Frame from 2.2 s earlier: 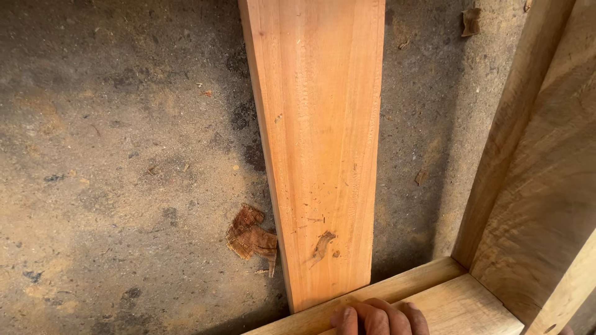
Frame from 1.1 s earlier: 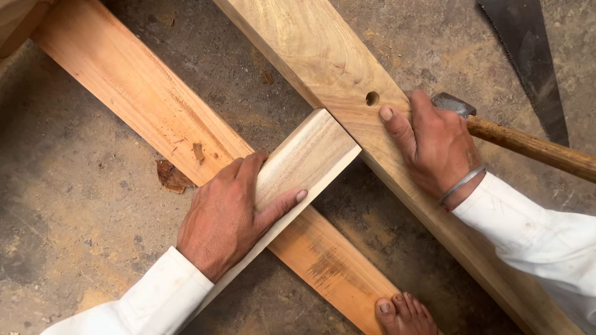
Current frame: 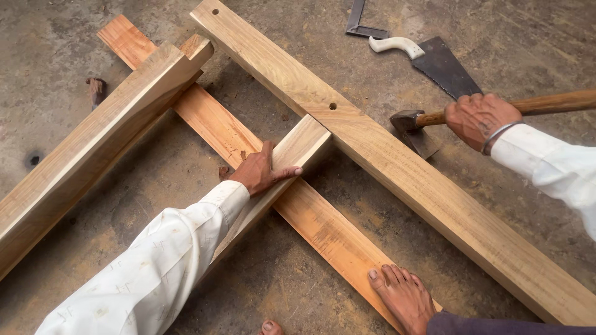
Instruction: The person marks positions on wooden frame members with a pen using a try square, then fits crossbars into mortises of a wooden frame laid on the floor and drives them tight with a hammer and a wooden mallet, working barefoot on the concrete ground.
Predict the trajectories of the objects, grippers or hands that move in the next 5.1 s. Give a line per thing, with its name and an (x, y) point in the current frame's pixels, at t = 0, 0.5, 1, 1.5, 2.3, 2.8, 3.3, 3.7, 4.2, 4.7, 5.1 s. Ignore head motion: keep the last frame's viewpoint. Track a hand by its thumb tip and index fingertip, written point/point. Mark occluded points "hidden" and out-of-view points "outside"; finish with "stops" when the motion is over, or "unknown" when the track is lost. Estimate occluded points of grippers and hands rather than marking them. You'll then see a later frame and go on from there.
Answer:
pale wooden crossbar with tenon: (253, 210) (262, 211) (261, 217) (259, 218) (262, 217) (261, 219) (258, 223) (260, 221) (256, 223) (243, 239) (226, 264)
adze hammer with wooden handle: (484, 112) (461, 159) (411, 177) (426, 152) (425, 189) (423, 181) (428, 155) (428, 171) (418, 177) (435, 158) (459, 106)
left hand: (300, 171)/(274, 148) (310, 178)/(289, 134) (304, 177)/(287, 145) (306, 178)/(287, 145) (304, 180)/(287, 148) (305, 181)/(288, 148) (304, 182)/(287, 150) (303, 184)/(286, 150) (297, 188)/(282, 152) (288, 198)/(273, 163) (273, 227)/(256, 188)
right hand: (379, 276)/(392, 272) (436, 193)/(466, 182) (376, 204)/(401, 186) (383, 275)/(390, 264) (393, 283)/(395, 268) (397, 269)/(405, 271) (402, 267)/(409, 270) (403, 268)/(412, 272) (396, 274)/(403, 273) (397, 271)/(406, 275) (399, 283)/(407, 277)

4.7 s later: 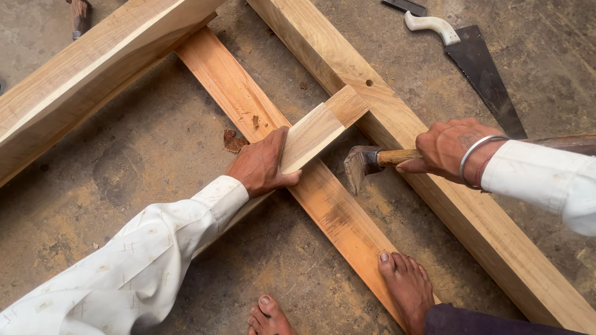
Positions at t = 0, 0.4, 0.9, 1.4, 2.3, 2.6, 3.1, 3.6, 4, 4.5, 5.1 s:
pale wooden crossbar with tenon: (244, 210) (226, 234) (161, 259) (168, 252) (151, 253) (196, 231) (219, 263) (200, 246) (216, 233) (214, 235) (215, 249)
adze hammer with wooden handle: (452, 154) (486, 103) (458, 151) (459, 101) stops
left hand: (299, 174)/(285, 134) (279, 202)/(264, 157) (254, 225)/(227, 174) (249, 230)/(217, 192) (226, 240)/(193, 199) (216, 239)/(174, 229) (234, 271)/(201, 259) (185, 223)/(180, 238) (248, 249)/(209, 211) (241, 250)/(204, 232) (245, 255)/(206, 239)
right hand: (387, 257)/(393, 261) (385, 268)/(392, 262) (446, 153)/(462, 156) (326, 132)/(322, 118) (343, 155)/(323, 130) (336, 153)/(317, 140) (361, 197)/(342, 178) (326, 162)/(316, 159) (334, 148)/(327, 138) (326, 139)/(329, 153) (317, 133)/(320, 147)

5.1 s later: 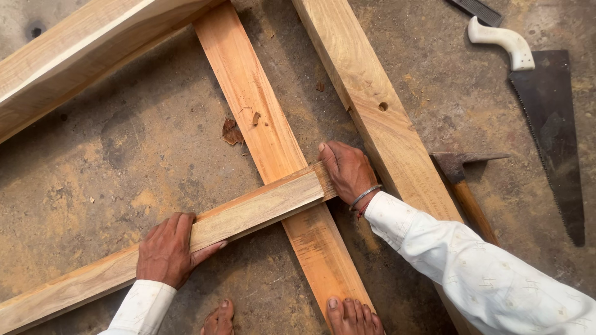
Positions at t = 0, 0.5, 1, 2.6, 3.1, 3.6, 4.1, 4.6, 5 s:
pale wooden crossbar with tenon: (182, 242) (128, 270) (267, 248) stops
adze hammer with wooden handle: (466, 200) (466, 200) (466, 200) (466, 200) (468, 201) (469, 202) (490, 221) (484, 231) (485, 231)
chisel with worn wooden handle: hidden outside outside outside (334, 97) (357, 107) (348, 90) (361, 134) (358, 130)
left hand: (222, 247)/(192, 220) (310, 201)/(297, 165) (274, 113)/(268, 97) outside (387, 121)/(372, 82) (405, 134)/(379, 106) (388, 116)/(358, 48) (402, 164)/(382, 135) (397, 158)/(375, 138)
right hand: (322, 144)/(326, 158) (352, 145)/(351, 134) (365, 112)/(364, 96) (344, 85)/(346, 63) (419, 110)/(420, 103) (461, 212)/(478, 202) (474, 183)/(453, 196) (466, 180)/(446, 191) (466, 179)/(446, 188)

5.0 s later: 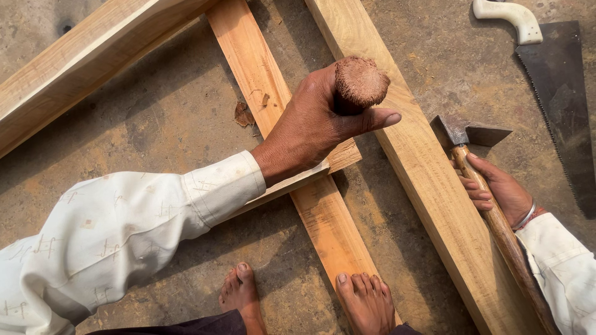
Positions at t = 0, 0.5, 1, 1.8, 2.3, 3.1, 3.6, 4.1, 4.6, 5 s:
adze hammer with wooden handle: (489, 203) (489, 205) (489, 207) (490, 201) (558, 53) (427, 44) (417, 17) (392, 34) (572, 40) (532, 63)
chisel with worn wooden handle: (356, 96) (356, 95) (362, 88) (361, 99) (349, 108) (330, 114) (319, 113) (320, 117) (339, 78) (344, 97)
left hand: (390, 119)/(372, 104) (393, 122)/(374, 99) (397, 123)/(382, 92) (395, 123)/(377, 105) (380, 119)/(362, 108) (368, 118)/(348, 126) (358, 116)/(334, 127) (355, 123)/(328, 136) (380, 86)/(351, 94) (383, 109)/(356, 114)
right hand: (471, 156)/(452, 166) (471, 155)/(461, 170) (474, 158)/(464, 170) (470, 144)/(461, 159) (493, 60)/(512, 94) (403, 101)/(420, 86) (392, 80)/(410, 72) (377, 102)/(385, 77) (467, 65)/(500, 115) (450, 87)/(480, 127)

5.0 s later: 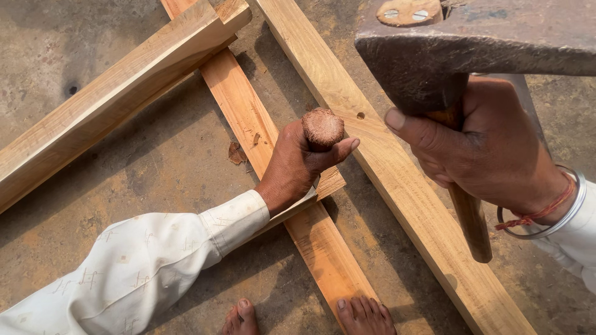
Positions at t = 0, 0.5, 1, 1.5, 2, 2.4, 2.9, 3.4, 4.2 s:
adze hammer with wooden handle: (442, 107) (430, 108) (354, 133) (339, 139) (333, 138) (333, 146) (335, 146) (412, 117) (404, 105)
chisel with worn wooden handle: (321, 135) (330, 138) hidden hidden hidden hidden hidden (287, 110) (302, 119)
left hand: (355, 142)/(333, 147) (356, 149)/(341, 150) (340, 159)/(323, 164) (335, 159)/(333, 148) (328, 157)/(326, 145) (331, 151)/(318, 153) (324, 158)/(320, 141) (325, 114)/(298, 121) (340, 127)/(316, 129)
right hand: (398, 123)/(427, 153) (398, 127)/(435, 159) (337, 169)/(336, 146) (326, 171)/(320, 145) (342, 170)/(330, 151) (333, 156)/(325, 137) (321, 171)/(306, 152) (374, 132)/(393, 152) (394, 115)/(392, 147)

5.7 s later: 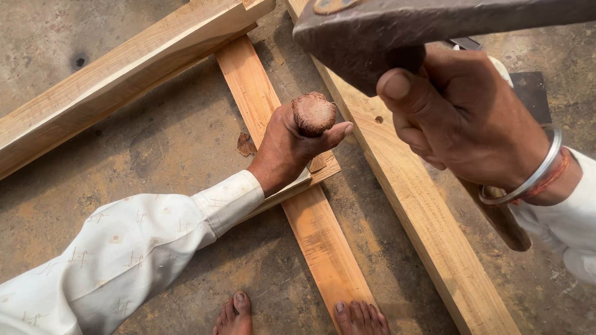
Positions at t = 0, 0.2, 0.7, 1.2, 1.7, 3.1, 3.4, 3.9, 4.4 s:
adze hammer with wooden handle: (419, 79) (354, 105) (425, 81) (428, 78) (423, 58) (456, 53) (430, 92) (403, 88) (401, 92)
chisel with worn wooden handle: (313, 121) (314, 119) (317, 114) (326, 114) (314, 118) (296, 120) (315, 122) (319, 119) (311, 125)
left hand: (347, 128)/(327, 133) (342, 132)/(316, 137) (353, 122)/(333, 129) (356, 125)/(341, 127) (346, 126)/(334, 127) (334, 122)/(312, 129) (349, 127)/(326, 132) (348, 130)/(336, 128) (338, 133)/(325, 134)
right hand: (381, 78)/(407, 120) (333, 145)/(333, 120) (404, 87)/(427, 139) (404, 93)/(425, 142) (400, 90)/(417, 119) (475, 41)/(442, 94) (424, 107)/(432, 148) (392, 98)/(397, 123) (385, 107)/(377, 126)

